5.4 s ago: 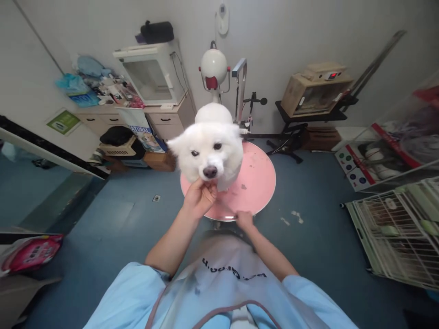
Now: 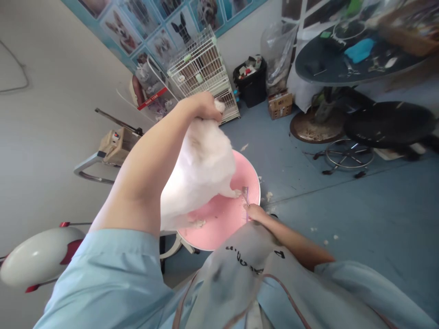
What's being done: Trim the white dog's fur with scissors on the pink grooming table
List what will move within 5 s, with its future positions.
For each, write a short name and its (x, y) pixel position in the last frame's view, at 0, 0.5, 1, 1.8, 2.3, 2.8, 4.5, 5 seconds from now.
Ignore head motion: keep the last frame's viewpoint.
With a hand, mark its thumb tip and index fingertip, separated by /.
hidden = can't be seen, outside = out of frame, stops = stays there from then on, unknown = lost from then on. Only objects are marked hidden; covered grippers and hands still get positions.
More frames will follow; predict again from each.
silver grooming scissors: (245, 198) (238, 209) (245, 202) (241, 210) (241, 200) hidden (228, 180) (229, 181)
purple grooming comb: (247, 203) (245, 200) (250, 199) (236, 199) (235, 194) (246, 206) (232, 206) (232, 206)
fluffy white dog: (195, 174) (195, 174) (195, 176) (195, 184) (197, 178) stops
left hand: (220, 120)/(210, 115) (211, 117)/(199, 112) (214, 121)/(202, 117) (222, 119)/(208, 113) (219, 119)/(208, 113) (221, 118)/(210, 112) (219, 127)/(211, 120) (222, 129)/(215, 121)
right hand: (242, 206)/(247, 207) (242, 211)/(243, 209) (248, 208)/(247, 206) (225, 200)/(227, 203) (224, 198)/(227, 202) (240, 210)/(241, 215) (228, 192)/(227, 186) (227, 191)/(227, 186)

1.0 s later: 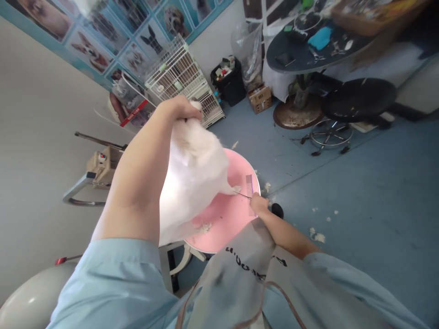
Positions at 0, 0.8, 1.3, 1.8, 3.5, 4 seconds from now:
silver grooming scissors: (246, 196) (243, 201) (242, 193) hidden (225, 177) (226, 177)
purple grooming comb: (250, 192) (236, 193) (234, 189) (248, 199) (234, 202) (234, 202)
left hand: (201, 120)/(188, 118) (208, 117)/(193, 114) (205, 117)/(193, 114) (207, 115)/(195, 112) (206, 124)/(198, 119) (210, 125)/(202, 120)
right hand: (249, 200)/(248, 199) (226, 195)/(229, 198) (225, 194)/(228, 198) (243, 204)/(244, 208) (228, 188)/(225, 183) (226, 187)/(226, 183)

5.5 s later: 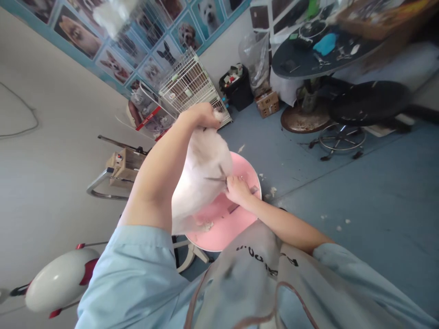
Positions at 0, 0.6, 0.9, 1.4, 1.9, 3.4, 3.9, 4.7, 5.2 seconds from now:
silver grooming scissors: (224, 178) (222, 171) (222, 172) (225, 172) (227, 171) (230, 191) (229, 186) (229, 192) (231, 191)
fluffy white dog: (200, 181) (198, 181) (198, 181) (199, 176) (201, 171) (206, 167) (211, 162) (215, 158) (215, 158)
left hand: (218, 129)/(213, 123) (219, 129)/(214, 123) (220, 130)/(215, 124) (217, 132)/(211, 126) (216, 134)/(209, 129) (215, 135)/(207, 131) (216, 133)/(204, 130) (213, 135)/(199, 130) (212, 134)/(198, 130)
right hand: (230, 189)/(229, 183) (232, 184)/(229, 179) (233, 183)/(227, 175) (230, 183)/(227, 175) (232, 181)/(226, 174) (235, 200)/(229, 197) (233, 198)/(230, 193) (232, 205)/(226, 199) (236, 204)/(232, 200)

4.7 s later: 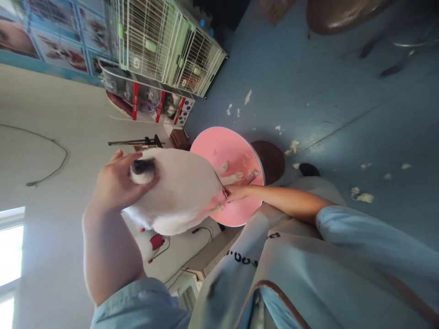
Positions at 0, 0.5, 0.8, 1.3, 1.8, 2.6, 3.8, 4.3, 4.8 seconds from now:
silver grooming scissors: (223, 188) (224, 188) (225, 183) (216, 172) (210, 170) hidden (215, 182) (207, 183) (206, 184)
fluffy white dog: (176, 189) (175, 190) (171, 194) (167, 199) (166, 203) (178, 195) (189, 190) stops
left hand: (155, 172)/(146, 159) (153, 171)/(145, 159) (152, 167)/(147, 161) (147, 165)/(145, 158) (149, 162)/(146, 154) (158, 150)/(154, 139) (163, 146)/(161, 127) (163, 154)/(162, 132) (163, 149)/(161, 130)
right hand: (227, 203)/(222, 198) (231, 202)/(227, 197) (228, 196)/(224, 193) (225, 186)/(222, 182) (220, 182)/(218, 178) unknown

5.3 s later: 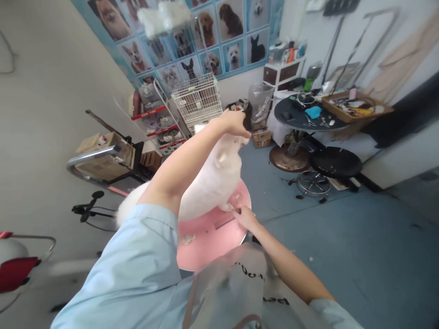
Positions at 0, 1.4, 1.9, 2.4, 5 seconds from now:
silver grooming scissors: (235, 209) (276, 161) (243, 142) (188, 126) (205, 127)
purple grooming comb: (226, 221) (270, 154) (224, 162) (172, 171) (197, 163)
right hand: (236, 212)/(233, 211) (273, 165)/(271, 164) (229, 132)/(227, 137) (203, 150)/(205, 152) (212, 143)/(214, 144)

